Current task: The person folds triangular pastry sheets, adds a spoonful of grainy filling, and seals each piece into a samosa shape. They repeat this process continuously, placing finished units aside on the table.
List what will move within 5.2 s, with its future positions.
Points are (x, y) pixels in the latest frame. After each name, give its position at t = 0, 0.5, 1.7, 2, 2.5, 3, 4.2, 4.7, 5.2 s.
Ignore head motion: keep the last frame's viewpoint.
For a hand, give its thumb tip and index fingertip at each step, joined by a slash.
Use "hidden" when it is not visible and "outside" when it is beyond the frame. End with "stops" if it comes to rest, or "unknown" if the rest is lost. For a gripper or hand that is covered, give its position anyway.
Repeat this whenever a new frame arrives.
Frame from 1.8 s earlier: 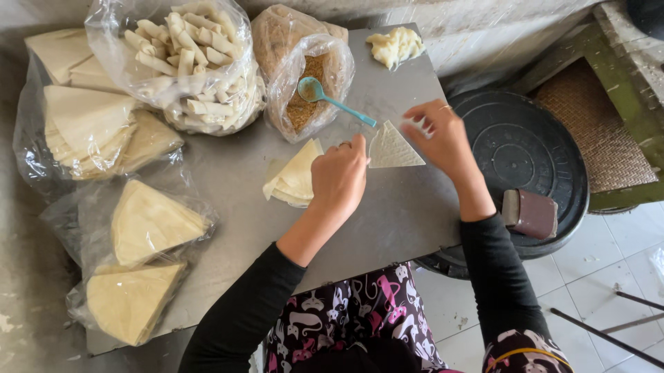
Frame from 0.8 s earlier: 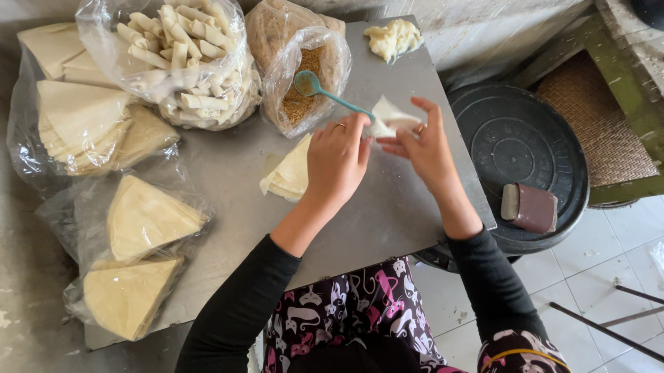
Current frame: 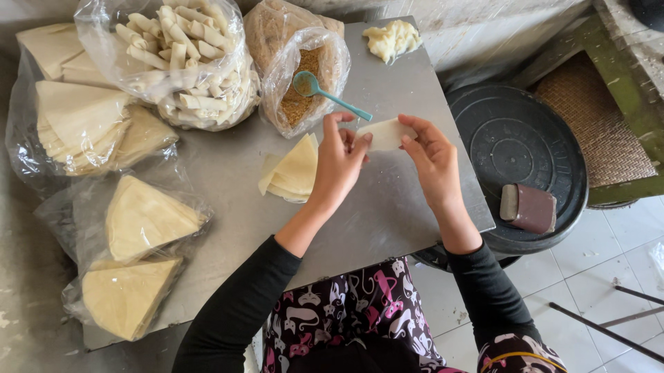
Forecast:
triangular pastry sheet: (384, 136) (390, 170) (390, 170) (390, 170) (392, 166) (392, 164) (385, 166) stops
small pastry scrap: hidden hidden (391, 164) (376, 158) (384, 180) stops
left hand: (369, 136)/(353, 120) (296, 147)/(291, 139) (387, 165)/(379, 160) (373, 168)/(363, 152) (384, 176)/(374, 158) (381, 176)/(359, 156) (371, 176)/(359, 168) stops
right hand: (406, 140)/(403, 120) (418, 117)/(423, 99) (424, 68)/(403, 59) (430, 62)/(410, 61) (423, 67)/(400, 63) (401, 123)/(377, 134) (407, 155)/(371, 140) (409, 154)/(377, 140) (412, 140)/(388, 143)

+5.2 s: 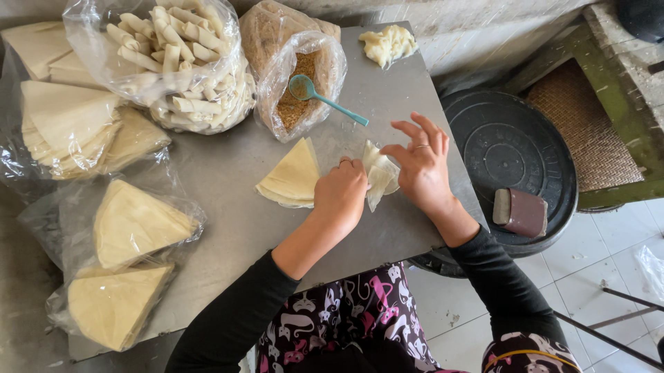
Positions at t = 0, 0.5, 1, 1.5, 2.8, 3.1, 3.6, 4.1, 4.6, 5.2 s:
teal plastic spoon: (325, 100) (327, 102) (323, 107) (393, 142) (380, 100) (315, 89) (326, 88) stops
left hand: (365, 186)/(354, 176) (363, 182)/(358, 173) (368, 180)/(358, 166) (372, 187)/(356, 158) (363, 181)/(346, 154) (363, 184)/(354, 158) (364, 185)/(356, 176) (378, 187)/(371, 157) (370, 181)/(373, 177) (374, 180)/(369, 178)
right hand: (409, 149)/(386, 151) (345, 119)/(352, 79) (344, 117)/(358, 80) (420, 154)/(442, 125) (402, 82)/(405, 46) (356, 89)/(361, 52) (404, 179)/(412, 150) (401, 179)/(423, 145) (403, 188)/(413, 145) (394, 172)/(395, 142)

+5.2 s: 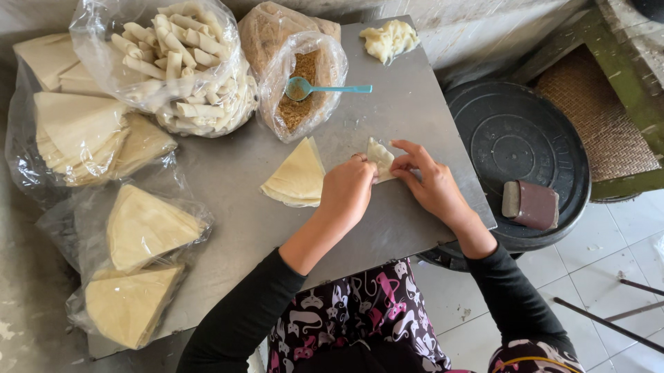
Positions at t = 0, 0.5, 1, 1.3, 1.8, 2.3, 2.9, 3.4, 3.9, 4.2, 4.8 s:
triangular pastry sheet: (380, 163) (380, 161) (379, 158) (376, 161) (375, 158) (367, 145) (363, 83) hidden hidden hidden hidden
left hand: (377, 180)/(372, 178) (375, 171)/(369, 170) (367, 180)/(372, 173) (371, 168)/(367, 170) (373, 169)/(366, 167) (360, 150)/(347, 139) (366, 164)/(355, 157) (363, 166)/(363, 159) (368, 177)/(368, 170) (373, 173)/(368, 169) (393, 191)/(381, 181)
right hand: (397, 172)/(396, 141) (392, 167)/(398, 133) (395, 172)/(391, 134) (389, 166)/(388, 133) (386, 165)/(386, 133) (401, 158)/(371, 122) (383, 95)/(415, 62) (241, 99)/(233, 57) (329, 118)/(350, 89) (348, 99)/(380, 73) (404, 40)/(427, 14)

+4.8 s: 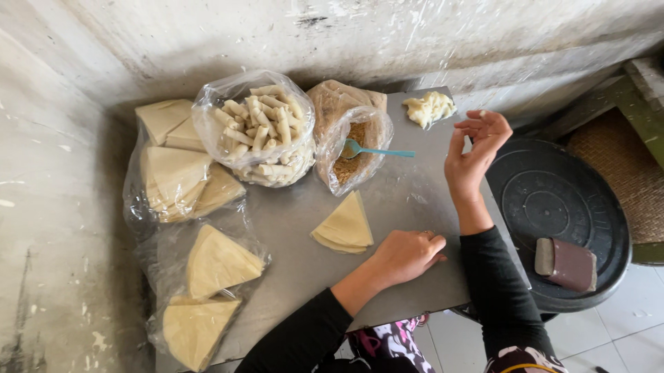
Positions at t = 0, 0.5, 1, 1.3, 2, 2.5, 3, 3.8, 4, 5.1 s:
triangular pastry sheet: hidden hidden (363, 222) (358, 226) (417, 171) (420, 213) stops
left hand: (445, 258)/(433, 247) (389, 182)/(374, 186) (333, 219)/(324, 211) (337, 236)/(325, 215) (369, 213)/(356, 216) (407, 223)/(391, 213) (406, 226)/(392, 215) (415, 223)/(403, 216) stops
right hand: (461, 128)/(484, 113) (446, 150)/(477, 132) (362, 241)/(352, 207) (362, 236)/(347, 202) (431, 188)/(441, 166) (441, 212)/(421, 191) (453, 203)/(425, 191) (456, 200)/(425, 193) (451, 202)/(416, 192) (448, 211)/(417, 194)

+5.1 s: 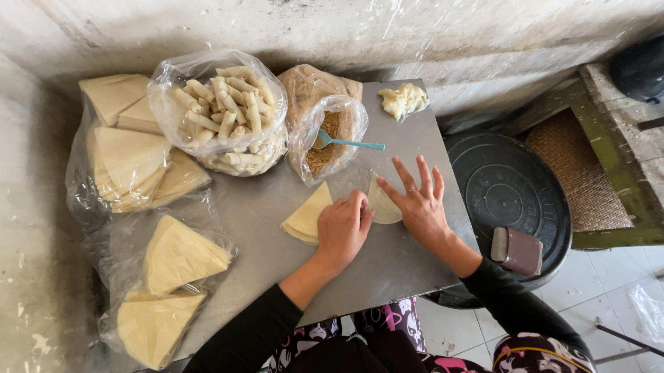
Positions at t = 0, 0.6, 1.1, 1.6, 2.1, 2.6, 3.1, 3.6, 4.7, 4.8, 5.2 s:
teal plastic spoon: (347, 143) (347, 143) (342, 152) (347, 158) (407, 208) (411, 200) (345, 150) stops
left hand: (372, 211)/(363, 204) (374, 212)/(363, 205) (373, 214)/(364, 206) (375, 215)/(364, 203) (376, 218)/(365, 203) (372, 220)/(366, 202) (375, 222)/(368, 202) (376, 216)/(375, 214) (380, 210)/(372, 204) (378, 210)/(373, 205) (375, 199)/(368, 200)
right hand: (407, 198)/(377, 179) (410, 202)/(395, 193) (367, 161)/(363, 153) (378, 163)/(372, 158) (437, 221)/(434, 210) (444, 210)/(440, 203) (393, 186)/(401, 172) (391, 222)/(399, 203) (392, 208)/(395, 200) (392, 209)/(395, 200) (387, 199)/(393, 196)

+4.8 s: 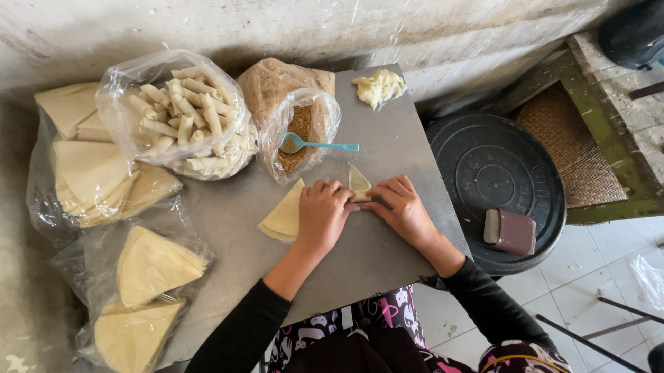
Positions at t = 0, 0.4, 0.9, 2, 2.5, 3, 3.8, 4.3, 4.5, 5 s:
triangular pastry sheet: (358, 185) (355, 184) (357, 183) (357, 167) (139, 81) stops
triangular pastry sheet: hidden hidden hidden (284, 217) (284, 217) (281, 217) (392, 143) (365, 182) stops
left hand: (356, 204)/(350, 198) (352, 193)/(345, 194) (353, 197)/(349, 194) (395, 250)/(388, 239) (402, 271)/(376, 263) (405, 286)/(383, 274) (374, 221)/(358, 234) (358, 209)/(350, 194) (359, 210)/(355, 201) (351, 202)/(342, 197)
right hand: (370, 201)/(371, 193) (365, 191)/(372, 188) (366, 199)/(363, 189) (364, 170)/(355, 148) (240, 136)/(232, 114) (293, 224)/(291, 218) (402, 164)/(396, 153) (398, 152)/(390, 144) (402, 108)/(384, 88) (401, 108)/(373, 96)

